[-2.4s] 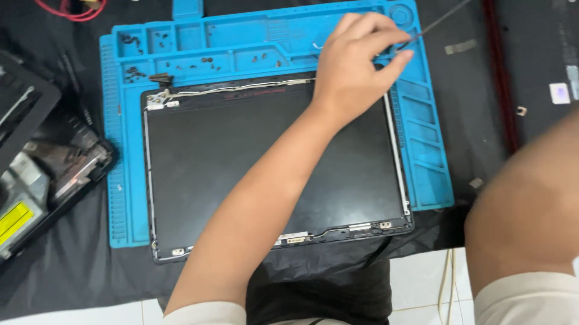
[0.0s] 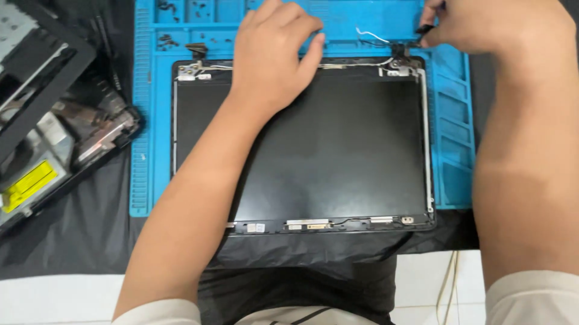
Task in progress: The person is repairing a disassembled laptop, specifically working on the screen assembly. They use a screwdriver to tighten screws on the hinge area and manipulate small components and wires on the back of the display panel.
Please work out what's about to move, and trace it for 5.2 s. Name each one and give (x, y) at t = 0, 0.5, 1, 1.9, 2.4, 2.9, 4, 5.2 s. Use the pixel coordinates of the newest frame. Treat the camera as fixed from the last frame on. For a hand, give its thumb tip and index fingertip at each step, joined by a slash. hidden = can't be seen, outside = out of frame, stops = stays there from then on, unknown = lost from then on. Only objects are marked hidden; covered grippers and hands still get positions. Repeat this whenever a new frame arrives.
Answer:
black-handled screwdriver: hidden (578, 89) (578, 89) (531, 247) (529, 247) (526, 248) (529, 240) (506, 249)
black display cable with connector: (423, 32) (422, 46) (421, 64) stops
left hand: (316, 39)/(315, 31) (323, 53)/(324, 49) (333, 71)/(333, 67) (399, 238)/(423, 218) (396, 240)/(417, 218) (396, 239)/(419, 218) (400, 237)/(431, 225) (401, 234)/(432, 221)

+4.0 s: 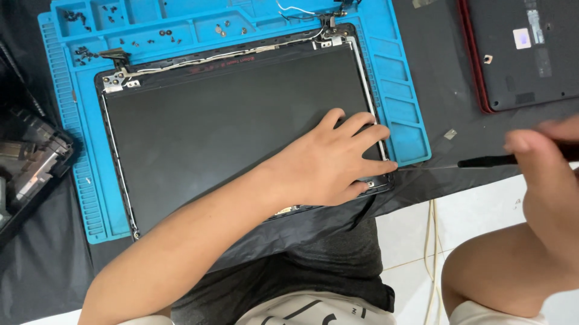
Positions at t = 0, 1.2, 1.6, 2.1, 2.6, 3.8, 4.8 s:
black-handled screwdriver: (484, 162) (465, 176) (471, 176) (457, 163) (462, 160) (452, 177) (462, 168)
left hand: (364, 188)/(390, 169) (365, 185)/(391, 165) (367, 157)/(391, 141) (409, 172)/(433, 151) (451, 166)/(460, 151) (447, 194)/(446, 175) (448, 185)/(457, 165)
right hand: (519, 144)/(534, 151) (485, 178)/(519, 169) (526, 163)/(531, 140) (501, 141)/(493, 130) (486, 143)/(474, 160) (493, 177)/(482, 169) (523, 179)/(505, 168)

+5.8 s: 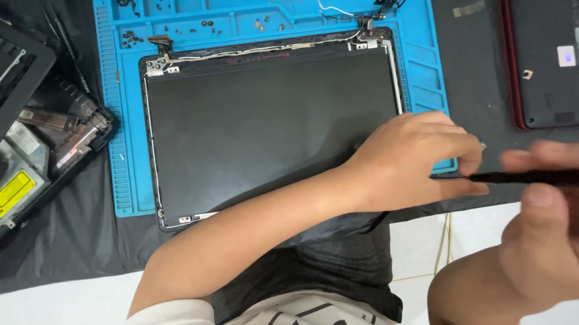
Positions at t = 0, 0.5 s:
black-handled screwdriver: (496, 178) (504, 169)
left hand: (482, 195)/(467, 173) (382, 155)/(395, 158)
right hand: (541, 194)/(539, 178) (559, 182)/(538, 171)

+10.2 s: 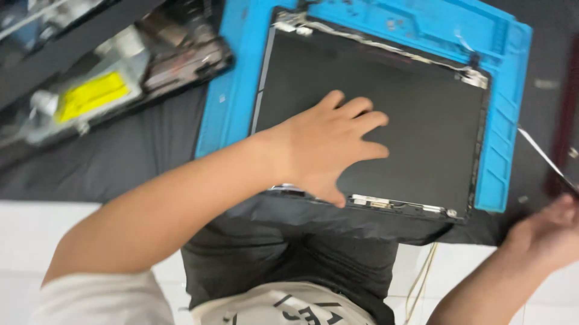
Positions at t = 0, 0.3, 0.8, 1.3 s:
black-handled screwdriver: (563, 178) (551, 173) (540, 167) (542, 162)
left hand: (337, 205)/(379, 156) (348, 199)/(390, 161) (351, 187)/(395, 161) (361, 181)/(402, 179)
right hand: outside outside (564, 187)/(572, 184) outside

